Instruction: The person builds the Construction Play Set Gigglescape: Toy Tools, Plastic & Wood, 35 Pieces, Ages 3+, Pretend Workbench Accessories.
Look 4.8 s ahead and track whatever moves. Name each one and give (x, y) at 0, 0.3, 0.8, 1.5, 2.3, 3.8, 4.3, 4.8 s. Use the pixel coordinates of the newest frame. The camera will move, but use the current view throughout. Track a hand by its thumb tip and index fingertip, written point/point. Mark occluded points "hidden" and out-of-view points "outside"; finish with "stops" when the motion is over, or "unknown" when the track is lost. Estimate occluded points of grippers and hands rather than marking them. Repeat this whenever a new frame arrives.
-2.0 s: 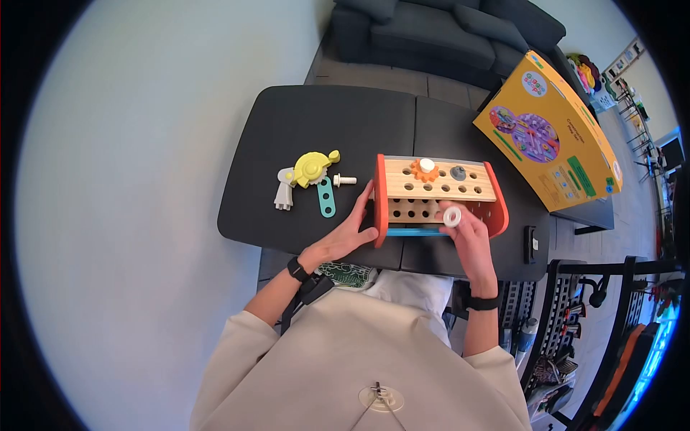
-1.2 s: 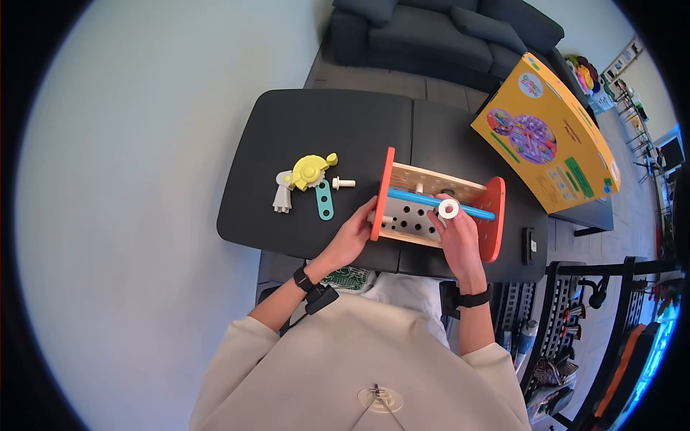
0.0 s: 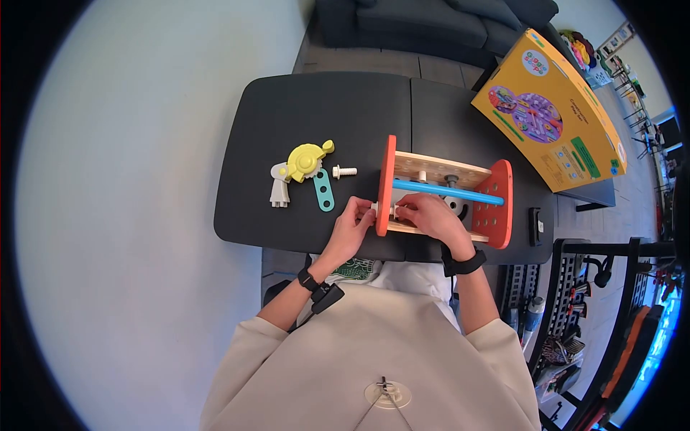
right hand: (401, 210)/(402, 205) (399, 213)/(402, 209) (406, 216)/(405, 211) (398, 212)/(400, 213) (395, 211)/(396, 208) (393, 214)/(398, 210) (394, 213)/(398, 209) (391, 219)/(386, 208)

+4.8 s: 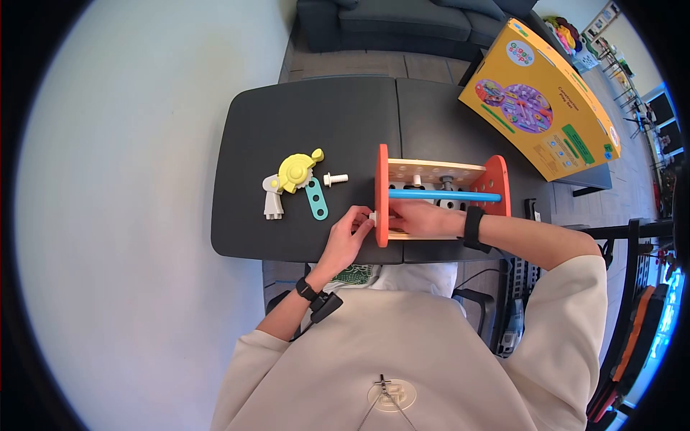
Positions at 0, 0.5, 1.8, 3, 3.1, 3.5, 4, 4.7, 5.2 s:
wooden toy workbench with orange sides: (439, 196) (439, 196) (447, 170) (424, 177) stops
white plastic bolt: (373, 217) (372, 217) (386, 170) (353, 149) stops
white plastic bolt: (335, 179) (335, 179) hidden (337, 181) (336, 175) (368, 157) (490, 175) (484, 180) (486, 183)
left hand: (370, 219)/(368, 212) (370, 219)/(369, 212) (338, 155)/(362, 153) (330, 186)/(325, 168) (330, 182)/(324, 165) (379, 167)/(373, 141) (496, 184)/(492, 142) (461, 171)/(478, 143) (475, 178)/(487, 144)
right hand: (386, 223)/(380, 213) (385, 220)/(381, 214) (539, 181)/(509, 163) (499, 195)/(505, 171) (493, 194)/(495, 171) (483, 185)/(474, 173) (494, 179)/(486, 161) (503, 179)/(487, 169) (506, 186)/(487, 178)

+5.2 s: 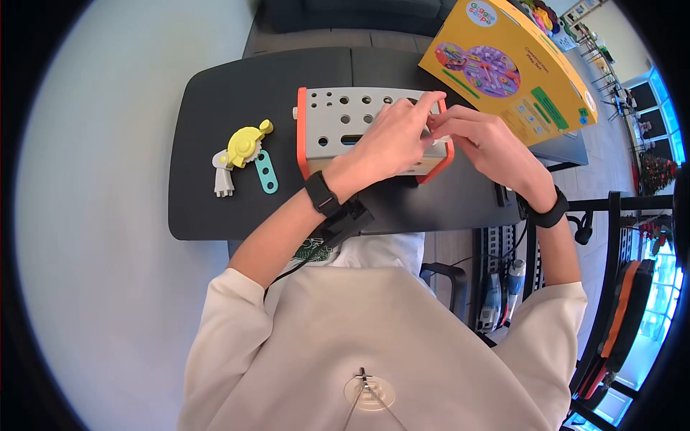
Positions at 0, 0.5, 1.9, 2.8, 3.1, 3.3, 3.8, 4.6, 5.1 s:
left hand: (429, 135)/(442, 99) (429, 142)/(441, 98) (438, 148)/(442, 97) (433, 147)/(438, 90) (433, 150)/(436, 87) (427, 146)/(437, 83) (430, 147)/(432, 75) (424, 139)/(428, 74) (425, 139)/(427, 75)
right hand: (464, 142)/(441, 132) (460, 142)/(438, 137) (437, 121)/(439, 114) (434, 130)/(439, 122) (454, 140)/(460, 126) (440, 138)/(440, 123) (438, 138)/(434, 122) (434, 131)/(449, 128) (424, 132)/(451, 139)

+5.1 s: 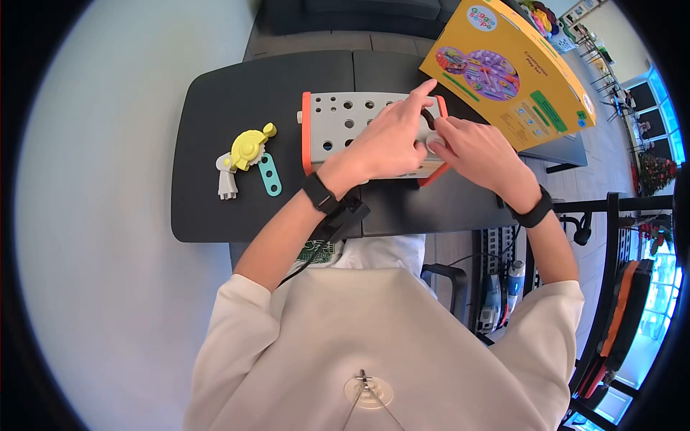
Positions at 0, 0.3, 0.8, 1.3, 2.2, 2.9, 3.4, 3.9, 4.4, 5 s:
yellow and gray toy circular saw: (245, 152) (245, 152) (245, 152) (245, 152) (245, 152) (243, 147) (319, 75) (324, 97) (326, 103) (326, 106)
left hand: (427, 143)/(429, 81) (423, 144)/(430, 83) (412, 139)/(429, 84) (411, 140)/(429, 83) (411, 129)/(419, 83) (235, 165)/(223, 146) (309, 83)/(303, 46) (328, 99)/(321, 57) (319, 96)/(315, 67) (317, 104)/(314, 88)
right hand: (426, 137)/(452, 143) (435, 136)/(448, 133) (431, 148)/(440, 130) (434, 142)/(443, 136) (426, 130)/(449, 153) (427, 131)/(451, 141) (373, 108)/(384, 111) (339, 106)/(346, 94) stops

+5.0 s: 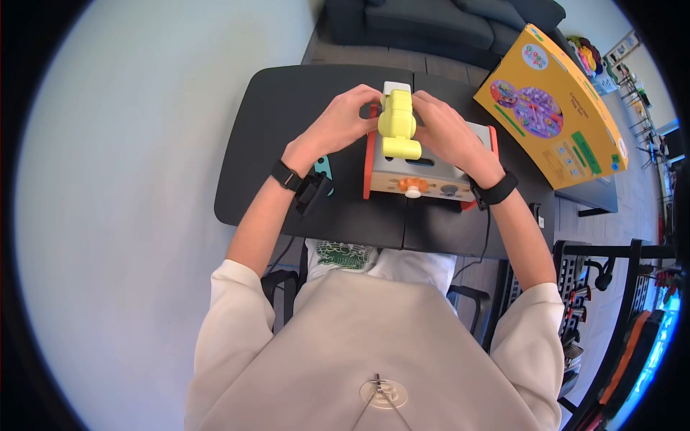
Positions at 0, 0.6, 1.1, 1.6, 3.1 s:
teal three-hole strip: (323, 170) (323, 170) (321, 181) (315, 163) (392, 159)
left hand: (385, 116)/(383, 101) (381, 117)/(379, 104) (300, 184)/(321, 165) (306, 171)/(300, 155) (370, 158)/(372, 131)
right hand: (406, 121)/(411, 108) (405, 124)/(411, 115) (427, 163)/(428, 147) (430, 168)/(429, 155) (418, 176)/(418, 152)

